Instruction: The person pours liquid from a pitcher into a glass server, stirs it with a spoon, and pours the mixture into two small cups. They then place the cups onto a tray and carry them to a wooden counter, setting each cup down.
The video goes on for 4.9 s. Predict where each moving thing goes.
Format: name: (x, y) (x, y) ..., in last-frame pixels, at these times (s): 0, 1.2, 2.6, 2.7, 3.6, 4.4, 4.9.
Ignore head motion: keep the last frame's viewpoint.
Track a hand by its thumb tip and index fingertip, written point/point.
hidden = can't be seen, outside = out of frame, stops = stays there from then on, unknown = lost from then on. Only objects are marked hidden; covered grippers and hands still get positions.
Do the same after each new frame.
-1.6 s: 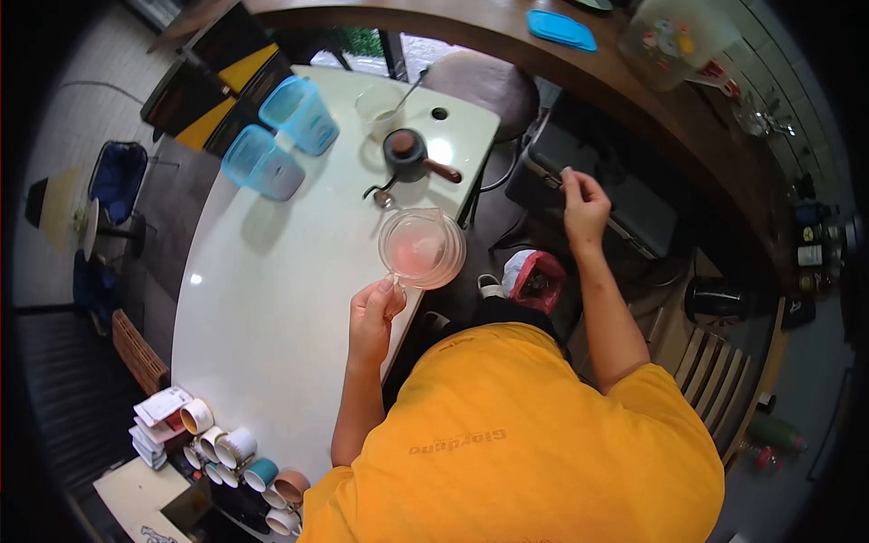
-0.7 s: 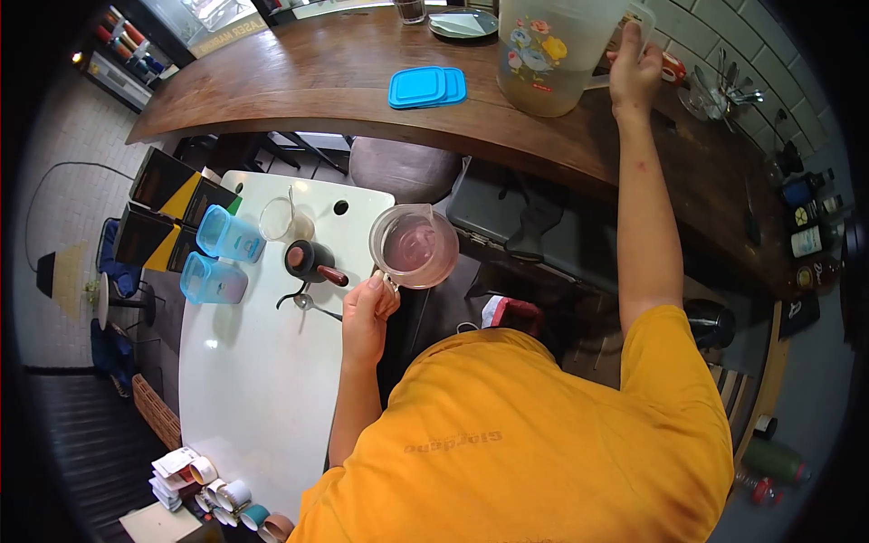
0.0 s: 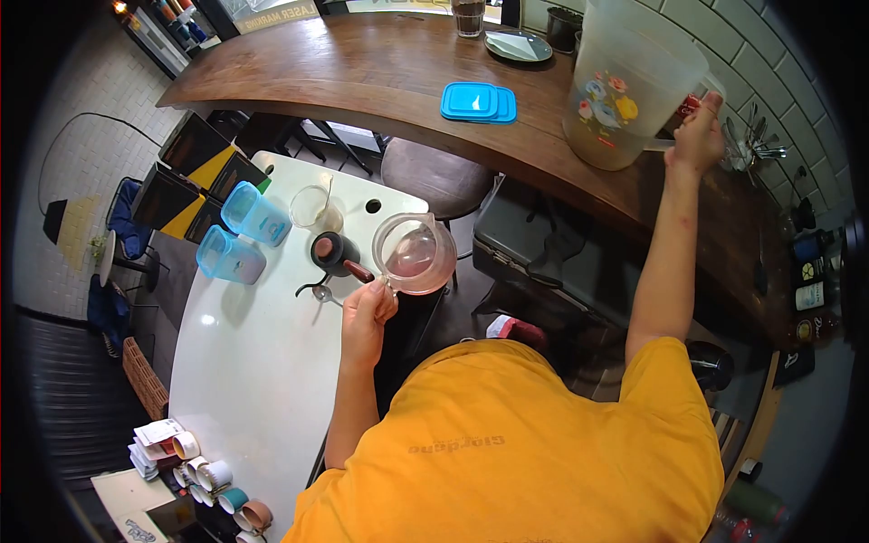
glass server: (414, 254) (462, 303) (452, 319) (455, 320) (480, 322) (481, 332) (481, 333)
plastic pitcher with flower print: (627, 87) (613, 371) (570, 354) (574, 354) (598, 364) (597, 374) (596, 380)
left hand: (374, 277)/(376, 308) (419, 301)/(399, 326) (424, 320)/(411, 350) (426, 322)/(414, 351) (453, 325)/(466, 340) (456, 327)/(442, 352) (456, 328)/(437, 353)
right hand: (715, 93)/(687, 104) (742, 415)/(715, 392) (722, 341)/(702, 359) (722, 340)/(702, 358) (737, 357)/(717, 374) unknown

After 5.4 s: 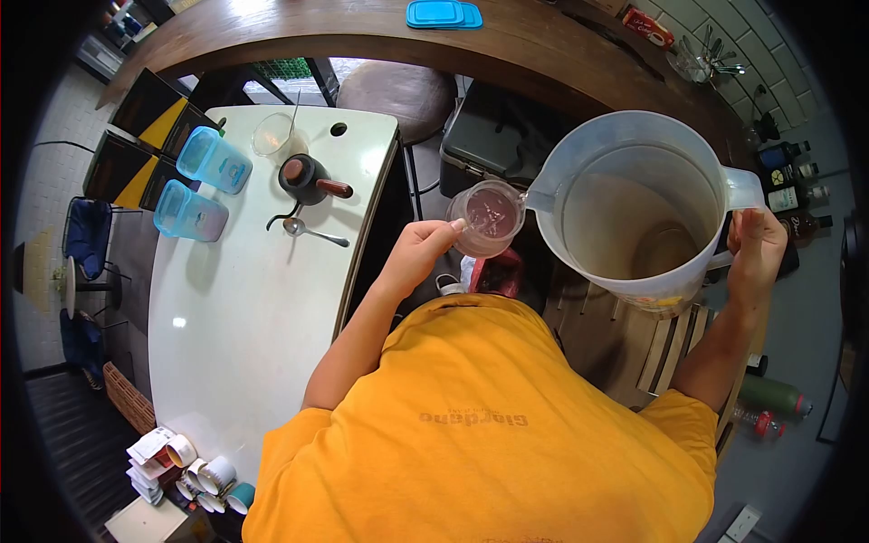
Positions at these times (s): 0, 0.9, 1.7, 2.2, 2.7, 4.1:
glass server: (486, 219) (486, 213) (479, 213) (475, 214) (472, 215) (470, 203)
plastic pitcher with flower print: (633, 210) (630, 205) (628, 204) (624, 205) (622, 203) (614, 188)
left hand: (459, 218)/(441, 249) (459, 211)/(441, 243) (452, 215)/(449, 244) (447, 214)/(429, 246) (445, 215)/(426, 247) (442, 201)/(422, 233)
right hand: (751, 199)/(735, 232) (747, 189)/(733, 222) (750, 190)/(734, 222) (749, 192)/(734, 224) (747, 189)/(732, 223) (737, 171)/(726, 209)

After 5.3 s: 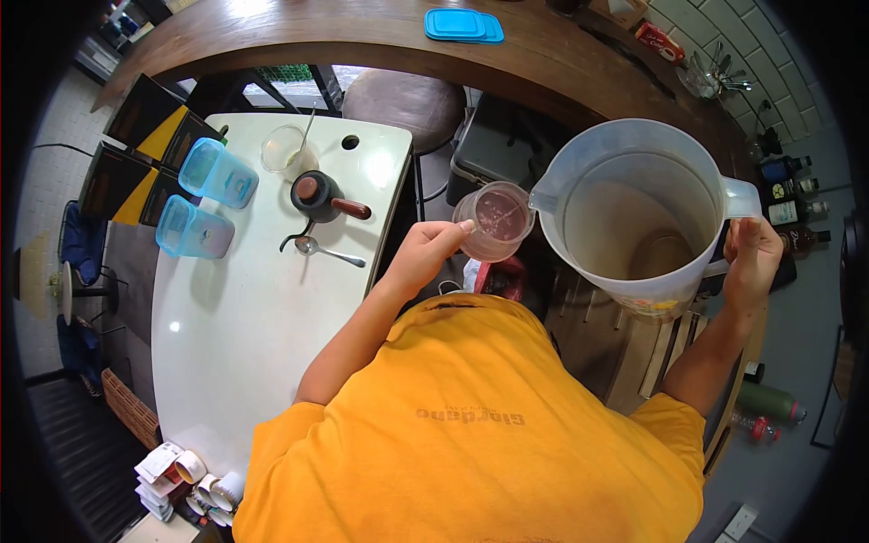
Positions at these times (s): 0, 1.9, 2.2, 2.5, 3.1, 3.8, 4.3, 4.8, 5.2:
glass server: (494, 221) hidden (510, 234) (517, 234) (529, 226) (467, 196) (432, 211) (404, 234) (319, 313)
plastic pitcher with flower print: (633, 217) (646, 246) (650, 245) (655, 244) (675, 230) (686, 59) (613, 16) (592, 27) (592, 27)
right hand: (748, 208)/(732, 239) (756, 232)/(739, 259) unknown

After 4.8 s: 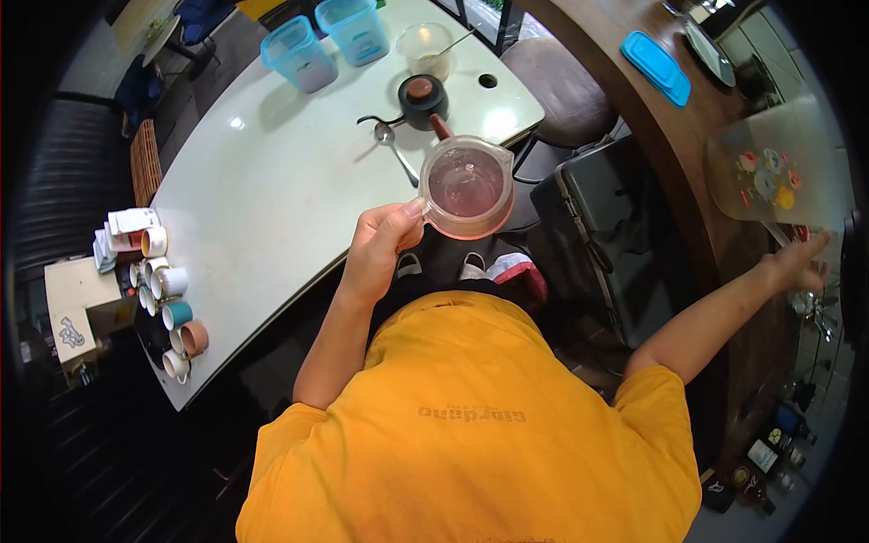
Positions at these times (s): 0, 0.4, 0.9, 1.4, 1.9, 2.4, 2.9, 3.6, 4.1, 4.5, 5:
glass server: (467, 187) (345, 196) (248, 226) (236, 222) (264, 218) (270, 220) (268, 219) stops
long metal spoon: (396, 153) (396, 153) (396, 153) (355, 179) (223, 211) (236, 209) (236, 225) (228, 212) (233, 208) (236, 219) (211, 227)
left hand: (412, 200)/(393, 240) (306, 218)/(305, 255) (233, 247)/(236, 273) (219, 245)/(227, 271) (238, 243)/(247, 270) (249, 241)/(256, 271) stops
right hand: (827, 244)/(814, 250) (573, 161)/(567, 162) (408, 182)/(430, 182) (378, 164)/(384, 165) (248, 199)/(238, 193) (255, 206)/(247, 198) (256, 214)/(249, 208) (249, 210)/(239, 202) (251, 203)/(242, 198) (251, 210)/(243, 202) (238, 217)/(224, 209)

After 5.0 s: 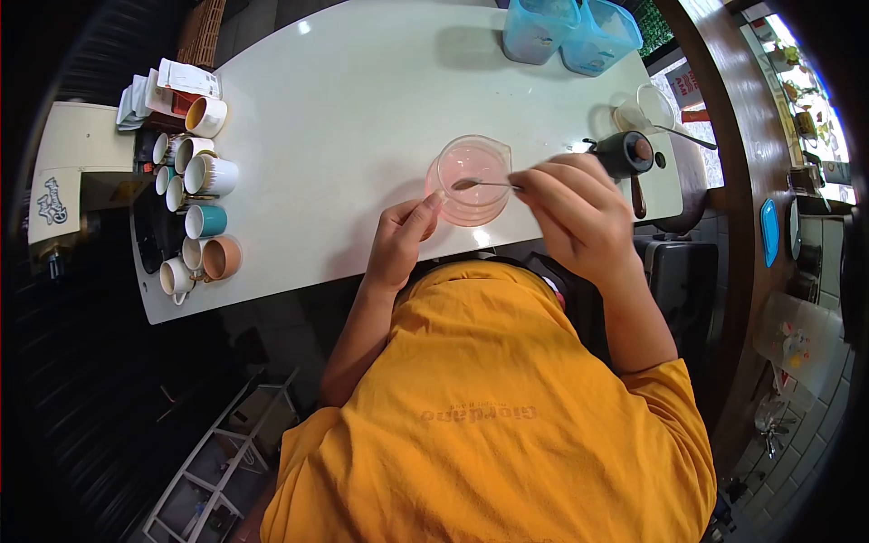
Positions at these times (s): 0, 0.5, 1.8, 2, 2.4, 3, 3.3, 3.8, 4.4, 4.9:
glass server: (470, 179) (483, 173) (455, 173) (453, 174) (451, 174) (461, 171) (469, 171) (495, 193) (503, 185) (391, 194)
long metal spoon: (489, 183) (570, 199) (586, 179) (585, 177) (580, 177) stops
left hand: (430, 192)/(420, 233) (440, 186)/(425, 225) (407, 182)/(395, 221) (406, 183)/(394, 222) (406, 183)/(393, 219) (416, 179)/(403, 218) (420, 181)/(406, 221) (440, 203)/(427, 244) (438, 210)/(441, 247) (345, 225)/(365, 251)
right hand: (528, 195)/(524, 176) (619, 230)/(616, 222) (604, 208)/(596, 206) (603, 208)/(594, 208) (598, 211)/(593, 220) (592, 209)/(587, 224) (589, 202)/(585, 217) (502, 237)/(506, 142) (509, 227)/(496, 139) (420, 226)/(392, 142)

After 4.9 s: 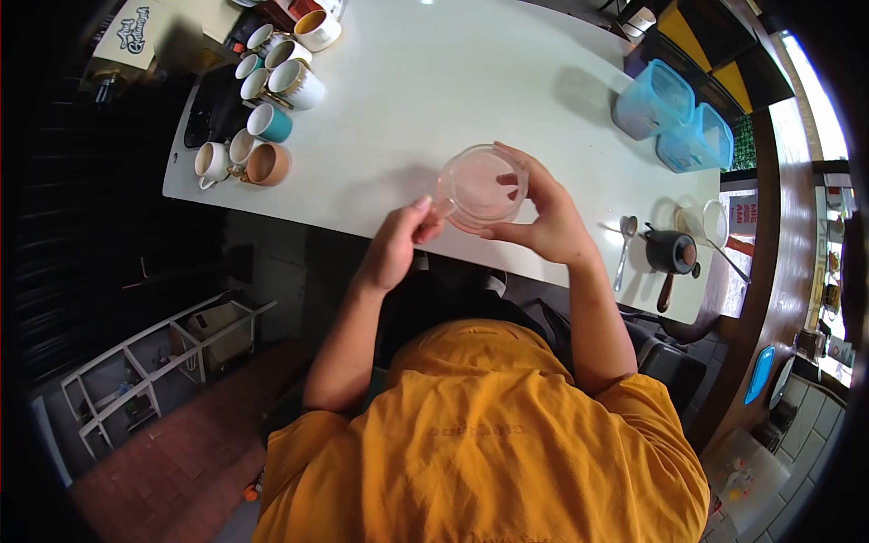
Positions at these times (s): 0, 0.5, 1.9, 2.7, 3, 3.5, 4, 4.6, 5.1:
glass server: (482, 187) (362, 128) (381, 140) stops
white ceramic mug: (212, 162) (212, 162) (212, 162) (212, 162) (212, 162) (212, 162) (212, 162) (193, 175) (208, 219)
left hand: (421, 193)/(426, 225) (318, 142)/(319, 172) (351, 154)/(352, 177) (345, 160)/(352, 182) (342, 160)/(358, 174) (268, 189)/(272, 189) (196, 182)/(201, 188) (183, 182)/(197, 196) (182, 229)/(198, 240)
right hand: (488, 229)/(501, 143) (367, 166)/(387, 95) (387, 164)/(390, 109) (391, 167)/(386, 109) (391, 168)/(387, 111) (376, 124)/(395, 81) (260, 157)/(255, 142) (260, 184)/(261, 172) (274, 248)/(260, 207)

